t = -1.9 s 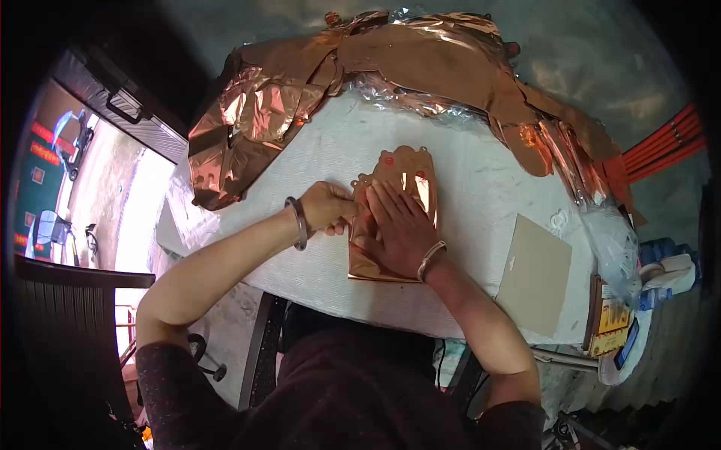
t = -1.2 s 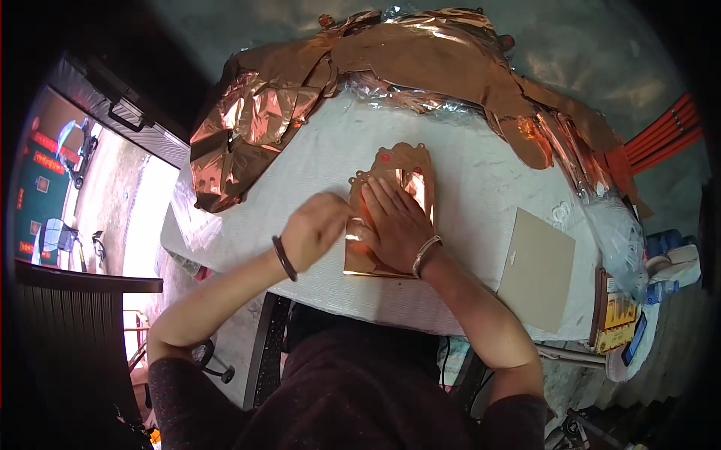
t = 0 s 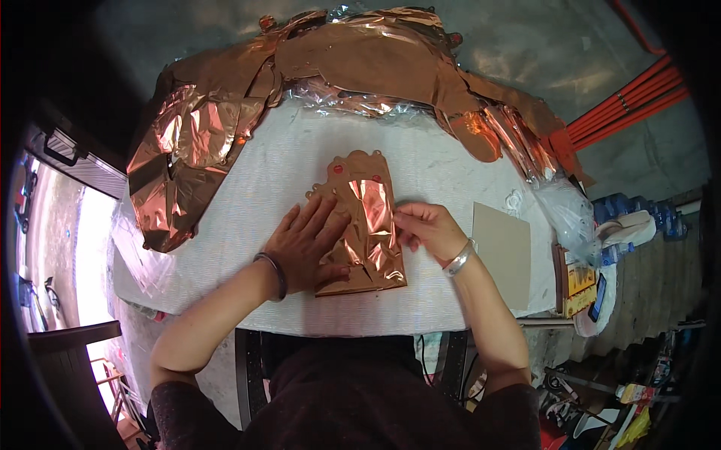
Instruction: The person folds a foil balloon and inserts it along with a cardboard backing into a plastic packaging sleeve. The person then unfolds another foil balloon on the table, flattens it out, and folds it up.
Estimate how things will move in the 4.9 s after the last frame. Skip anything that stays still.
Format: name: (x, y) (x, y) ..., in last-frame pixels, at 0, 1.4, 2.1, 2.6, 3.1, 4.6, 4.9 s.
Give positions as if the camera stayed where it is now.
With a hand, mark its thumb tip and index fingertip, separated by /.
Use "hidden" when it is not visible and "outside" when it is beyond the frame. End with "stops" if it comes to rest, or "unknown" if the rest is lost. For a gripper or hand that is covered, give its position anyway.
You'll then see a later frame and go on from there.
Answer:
left hand: (347, 273)/(344, 215) (349, 270)/(347, 213) (348, 271)/(346, 214) (341, 279)/(335, 216) (348, 273)/(339, 211) (329, 362)/(315, 304) (320, 284)/(320, 243)
right hand: (396, 218)/(390, 222) (390, 228)/(394, 230) (366, 227)/(368, 204) (362, 248)/(380, 202) (359, 235)/(361, 199) unknown

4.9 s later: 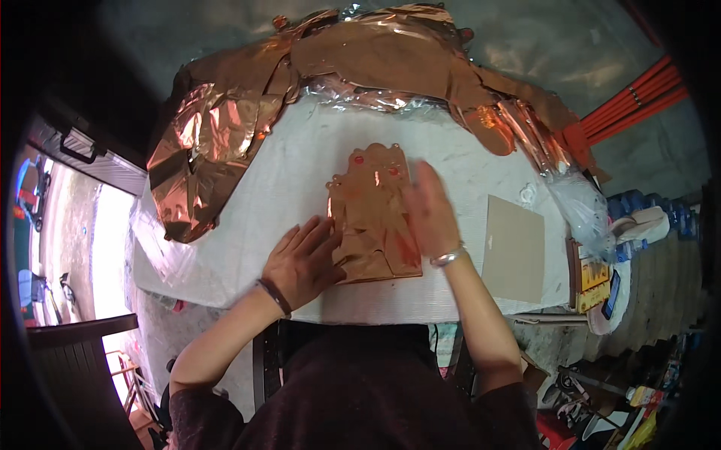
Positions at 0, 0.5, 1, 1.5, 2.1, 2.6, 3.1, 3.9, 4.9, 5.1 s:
small folded copper foil balloon: (373, 216) (379, 212) (364, 271) (364, 288) (354, 260) (354, 257) (359, 270) (352, 260) stops
left hand: (338, 273)/(339, 233) (340, 266)/(335, 221) (326, 281)/(334, 271) (328, 314)/(337, 301) (329, 285)/(323, 285) (333, 301)/(326, 287) (335, 317)/(338, 303) (336, 286)/(330, 287) (316, 302)/(311, 297) (385, 347)/(382, 305)
right hand: (403, 199)/(407, 168) (385, 194)/(384, 188) (400, 282)/(385, 262) (400, 304)/(386, 291) (386, 262)/(394, 234) (402, 280)/(404, 255) (406, 297)/(399, 285) (395, 272)/(401, 260) (362, 323)/(378, 267) (365, 317)/(378, 267)

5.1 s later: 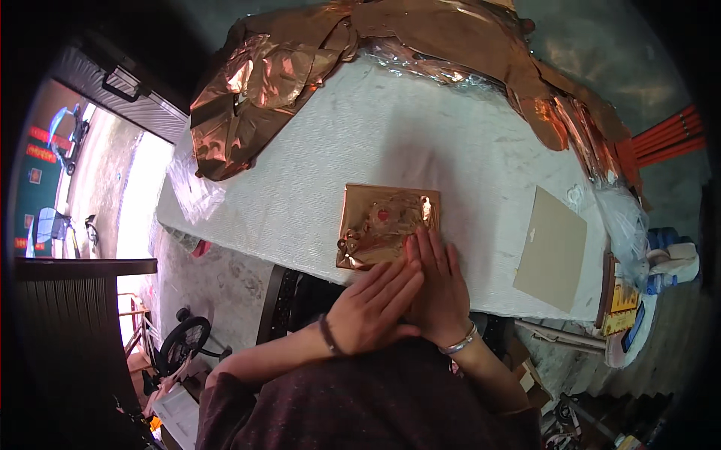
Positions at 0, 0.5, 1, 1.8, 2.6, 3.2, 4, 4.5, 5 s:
small folded copper foil balloon: (389, 227) (388, 228) (390, 218) (430, 283) (516, 271) (553, 259) (556, 251) (546, 246) (543, 251)
left hand: (404, 325)/(411, 277) (361, 300)/(366, 257) (361, 261)/(374, 242) (399, 270)/(394, 266) (504, 246)/(495, 253) (516, 247)/(517, 248) (538, 239)/(533, 251) (519, 228)/(521, 216) (512, 262)/(536, 221)
right hand: (390, 290)/(413, 238) (386, 295)/(415, 237) (407, 267)/(410, 233) (458, 292)/(466, 290) (589, 262)/(553, 234) (579, 265)/(572, 264) (583, 250)/(577, 251) (568, 241)/(564, 244) (562, 245)/(558, 248)

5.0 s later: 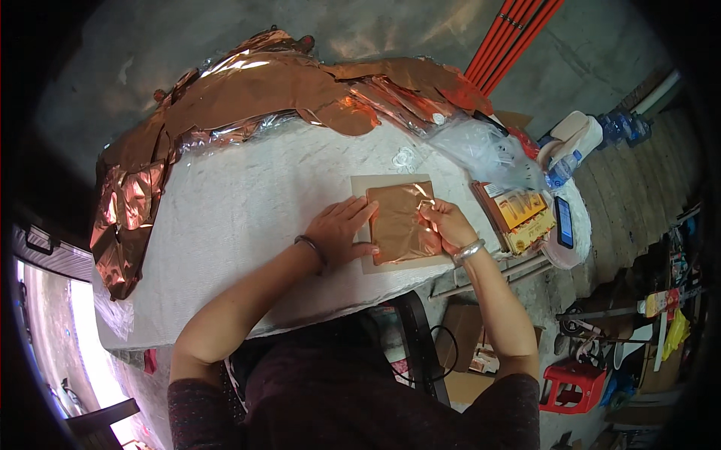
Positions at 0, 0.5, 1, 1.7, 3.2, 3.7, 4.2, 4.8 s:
small folded copper foil balloon: (403, 223) (389, 240) (359, 255) stops
beige cardboard backing: (401, 223) (384, 238) (350, 257) stops
small white ribbon coil: hidden hidden hidden hidden (472, 132) (375, 195) hidden hidden
left hand: (372, 251)/(373, 203) (341, 273)/(344, 242) (318, 289)/(317, 257) (337, 299)/(332, 232) unknown
right hand: (419, 206)/(418, 211) (406, 223)/(405, 229) (374, 237)/(371, 239) (370, 235)/(366, 238) (470, 131)/(471, 133) (378, 186)/(379, 187) (385, 227)/(379, 235) (370, 234)/(368, 234)

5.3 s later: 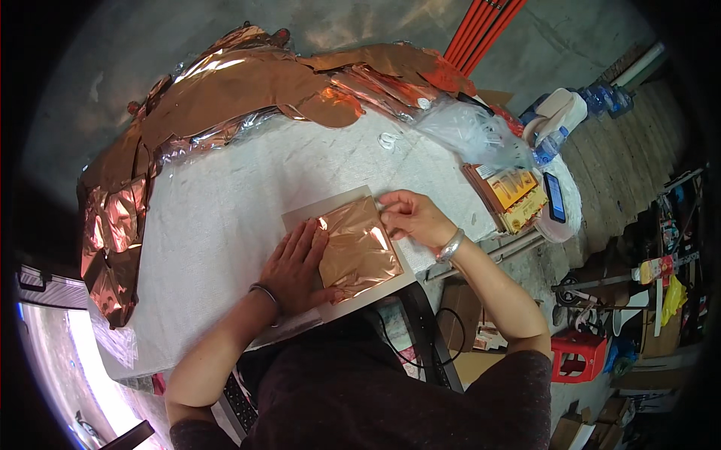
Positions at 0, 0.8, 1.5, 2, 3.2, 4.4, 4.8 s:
small folded copper foil balloon: (356, 250) (356, 247) (358, 250) (357, 249) (362, 246) (376, 202) (381, 199)
beige cardboard backing: (348, 253) (348, 252) (349, 252) (352, 253) (356, 249) (368, 205) (373, 203)
right hand: (380, 219)/(376, 207) (375, 215)/(367, 220) (369, 221)/(368, 195) (354, 231)/(358, 192) (372, 221)/(365, 228) (384, 196)/(389, 208) (390, 194)/(398, 208)

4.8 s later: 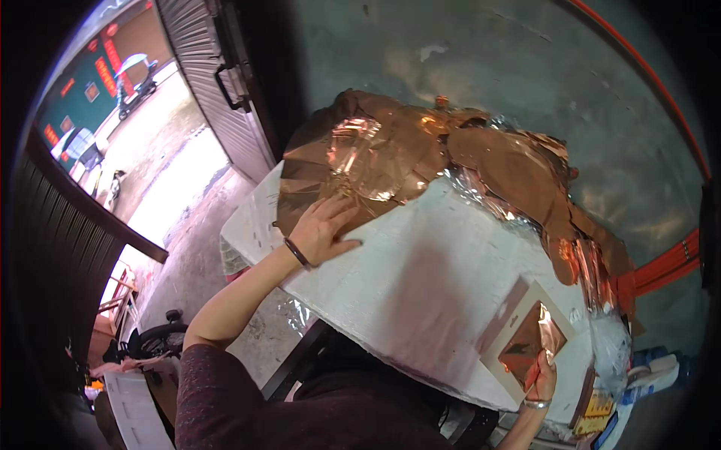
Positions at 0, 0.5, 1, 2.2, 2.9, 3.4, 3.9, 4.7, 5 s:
small folded copper foil balloon: (533, 344) (532, 345) (533, 342) (509, 401) (488, 406) (523, 413) (501, 405) (495, 405) (494, 398)
beige cardboard backing: (527, 342) (527, 342) (527, 340) (502, 399) (481, 406) (516, 409) (495, 401) (490, 400) (488, 394)
clear plastic packaging sleeve: hidden (272, 212) (308, 295) (418, 317) (446, 340) (460, 323) (428, 331) (428, 339) (432, 341)
left hand: (353, 236)/(353, 207) (282, 204)/(278, 189) (323, 316)/(329, 288) (395, 361)/(413, 355) (414, 389)/(427, 390) (484, 307)/(478, 292) (468, 323)/(469, 323) (480, 347)/(477, 342) (488, 347)/(482, 342)
right hand: (546, 349)/(541, 361) (544, 349)/(539, 355) (546, 345)/(541, 359) (526, 398)/(520, 400) (505, 404)/(498, 408) (539, 415)/(538, 410) (521, 399)/(511, 406) (511, 401)/(505, 399) (509, 397)/(504, 395)

